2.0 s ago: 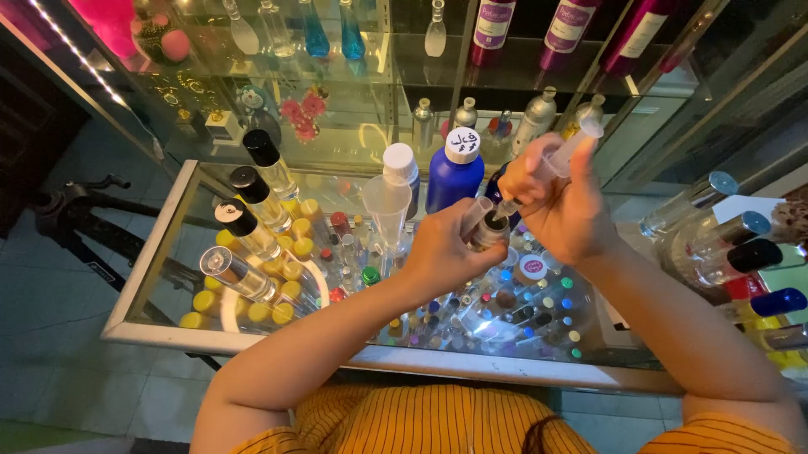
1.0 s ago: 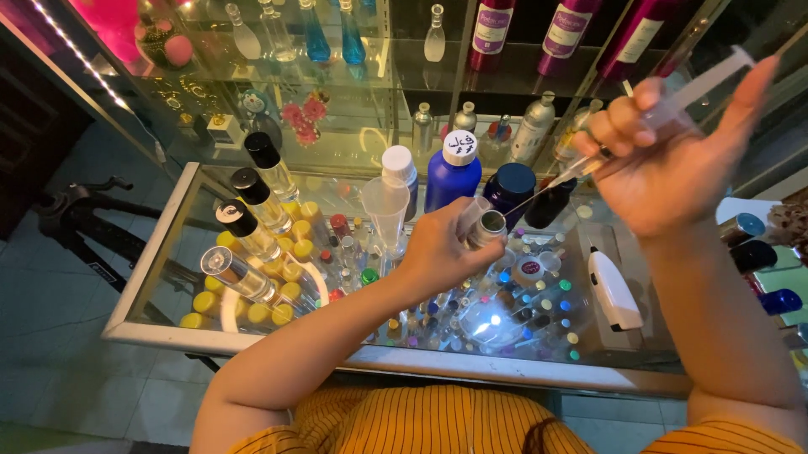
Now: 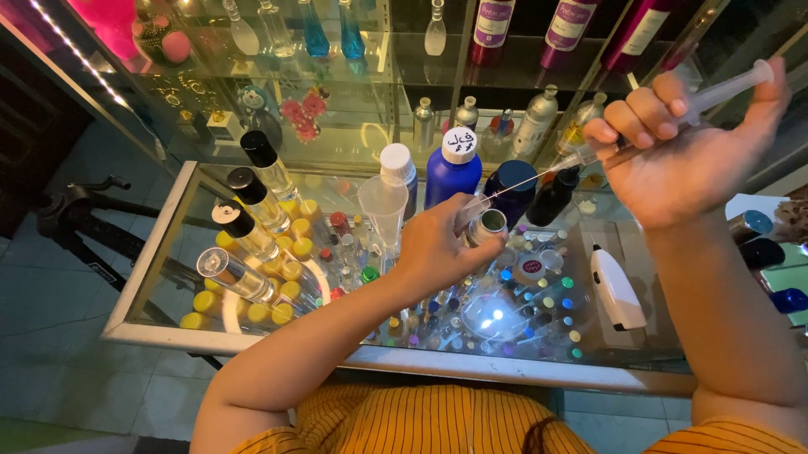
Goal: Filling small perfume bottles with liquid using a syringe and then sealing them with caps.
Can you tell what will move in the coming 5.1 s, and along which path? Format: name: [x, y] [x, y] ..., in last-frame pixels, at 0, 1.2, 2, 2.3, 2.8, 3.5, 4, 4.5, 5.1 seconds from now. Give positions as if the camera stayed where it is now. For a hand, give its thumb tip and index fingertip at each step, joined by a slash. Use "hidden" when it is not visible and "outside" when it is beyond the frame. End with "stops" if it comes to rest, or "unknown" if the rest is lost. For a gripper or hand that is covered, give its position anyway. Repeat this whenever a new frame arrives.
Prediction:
right hand: [768, 78]/[680, 122] [770, 74]/[691, 128] [762, 76]/[683, 132] [758, 76]/[684, 128] [758, 79]/[684, 130] [752, 76]/[684, 135] [751, 81]/[685, 132] stops

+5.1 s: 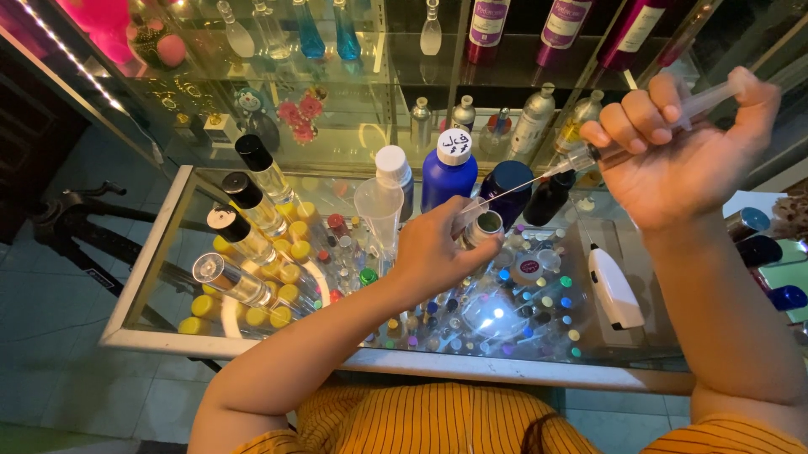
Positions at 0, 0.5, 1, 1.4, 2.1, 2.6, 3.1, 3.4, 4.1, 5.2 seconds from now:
clear plastic syringe with needle: [635, 135] [634, 137] [633, 136] [632, 137] [631, 138] [629, 138] [630, 139] [632, 140] hidden [572, 306]
narrow clear measuring cylinder: [463, 221] [463, 221] [464, 220] [464, 221] [463, 222] [464, 222] [464, 222] [465, 222] [465, 221] [496, 302]
left hand: [497, 238]/[462, 237] [498, 238]/[473, 230] [499, 239]/[472, 231] [498, 239]/[473, 230] [498, 239]/[469, 233] [498, 238]/[474, 227] [498, 239]/[471, 232] [497, 238]/[469, 234] [500, 239]/[477, 209] [530, 299]/[563, 287]
right hand: [737, 81]/[681, 133] [735, 81]/[679, 134] [733, 82]/[679, 133] [730, 81]/[678, 133] [719, 84]/[674, 135] [717, 85]/[674, 134] [715, 88]/[672, 132] [717, 90]/[676, 133] [744, 365]/[678, 363] [505, 354]/[485, 294]

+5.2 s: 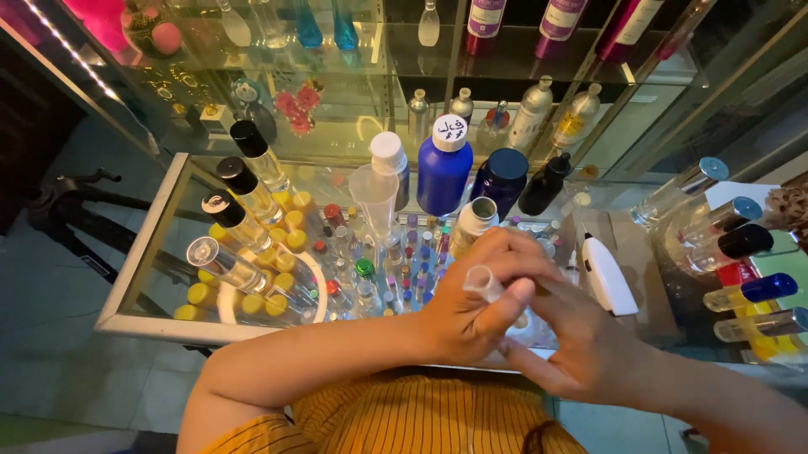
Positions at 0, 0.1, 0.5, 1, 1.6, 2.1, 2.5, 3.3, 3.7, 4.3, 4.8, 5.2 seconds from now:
narrow clear measuring cylinder: [490, 290] [500, 292] [564, 157] [538, 148] [533, 148] [523, 154] [520, 159] [522, 157] [522, 157] [520, 160] stops
clear conical measuring cup: [376, 204] [376, 204] [376, 204] [375, 206] [437, 203] [445, 209] stops
left hand: [523, 286]/[556, 275] [514, 274]/[553, 230] [397, 213]/[315, 151] [400, 213]/[371, 186] [463, 215]/[440, 171] [461, 229]/[449, 182] stops
right hand: [498, 342]/[479, 283] [501, 322]/[485, 289] [553, 180]/[544, 164] [521, 156]/[552, 147] [531, 141]/[547, 134] [532, 142]/[546, 135] [527, 145]/[543, 140] [533, 142]/[543, 137] [530, 144]/[545, 138] [528, 143]/[542, 140] stops

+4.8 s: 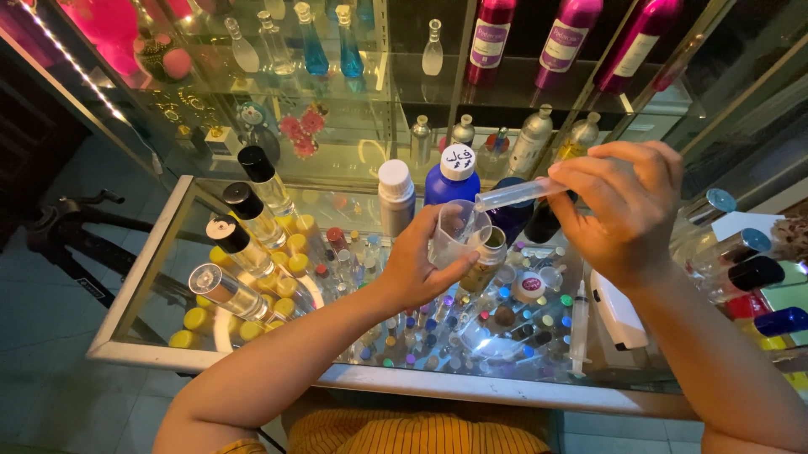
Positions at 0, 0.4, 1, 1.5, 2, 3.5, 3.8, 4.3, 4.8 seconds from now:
narrow clear measuring cylinder: [533, 189] [531, 191] [526, 195] [524, 196] [522, 202] [526, 197] [522, 203] [397, 301] [377, 276]
clear conical measuring cup: [457, 236] [456, 236] [454, 235] [453, 234] [454, 234] [455, 233] [455, 235] [353, 237] [322, 242]
left hand: [473, 256]/[462, 210] [472, 255]/[462, 211] [470, 255]/[460, 211] [470, 255]/[460, 210] [470, 255]/[460, 210] [470, 254]/[459, 208] [471, 255]/[460, 209] [383, 256]/[352, 215] [343, 248]/[315, 221]
right hand: [542, 172]/[556, 171] [541, 172]/[555, 174] [538, 173]/[551, 179] [534, 174]/[546, 182] [526, 178]/[540, 186] [534, 177]/[549, 182] [528, 185]/[541, 184] [397, 305]/[408, 296] [369, 287]/[380, 281]

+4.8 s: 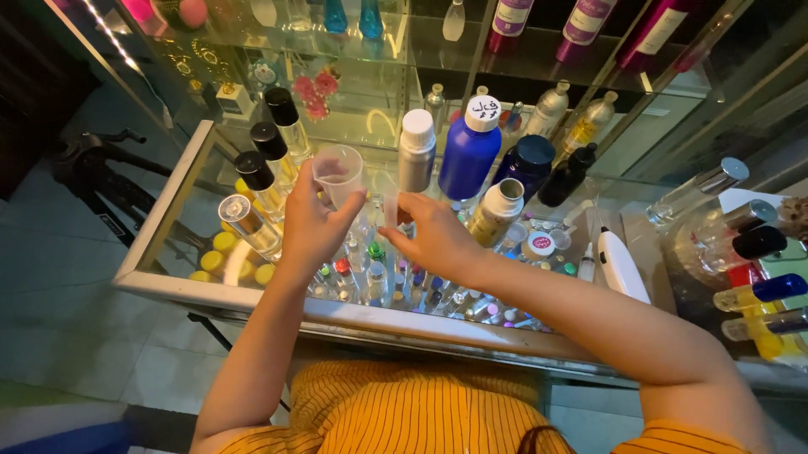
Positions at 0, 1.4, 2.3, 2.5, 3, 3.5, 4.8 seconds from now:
white screw cap with red sticker: [539, 245] [539, 245] hidden hidden hidden hidden [532, 177]
left hand: [361, 191]/[334, 164] [514, 232]/[486, 169] [512, 233]/[496, 188] [511, 231]/[497, 189] [509, 231]/[496, 191] [515, 228]/[499, 191] [503, 237]/[497, 192]
right hand: [383, 231]/[394, 225] [536, 204]/[546, 186] [501, 199]/[491, 177] [502, 200]/[491, 179] [500, 205]/[487, 182] [497, 204]/[487, 181] [536, 205]/[528, 155]

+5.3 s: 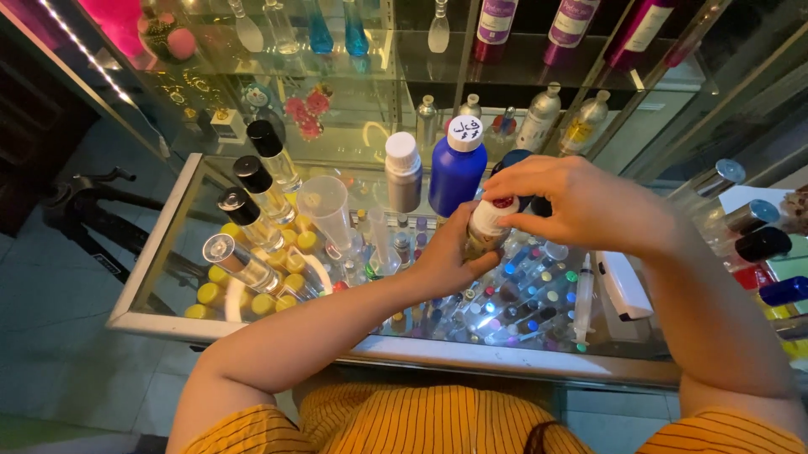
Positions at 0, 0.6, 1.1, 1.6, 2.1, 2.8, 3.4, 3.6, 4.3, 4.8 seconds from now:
aluminium bottle with yellow label: [485, 231] [484, 234] [485, 228] [484, 230] [484, 231] [507, 205] [345, 156] [352, 168] [357, 173] [357, 173]
white screw cap with red sticker: [500, 203] [496, 214] [499, 204] [499, 205] [498, 206] [564, 189] [338, 123] [344, 138] [351, 141] [351, 141]
plain aluminium bottle with white cap: [404, 174] [404, 174] [404, 174] [404, 174] [404, 174] [404, 174] [404, 174] [404, 174] [402, 181] [410, 195]
left hand: [498, 255]/[491, 209] [497, 255]/[491, 209] [497, 253]/[491, 210] [499, 254]/[492, 216] [498, 254]/[494, 213] [507, 288]/[510, 216] [505, 286]/[499, 226] [506, 286]/[497, 229] [515, 288]/[518, 259] [525, 302]/[519, 297]
right hand: [505, 226]/[481, 199] [486, 202]/[530, 204] [499, 222]/[489, 167] [491, 237]/[488, 169] [499, 229]/[477, 186] [543, 255]/[519, 173] [345, 175]/[340, 128] [354, 181]/[343, 138] [400, 193]/[396, 146] [412, 203]/[398, 172]

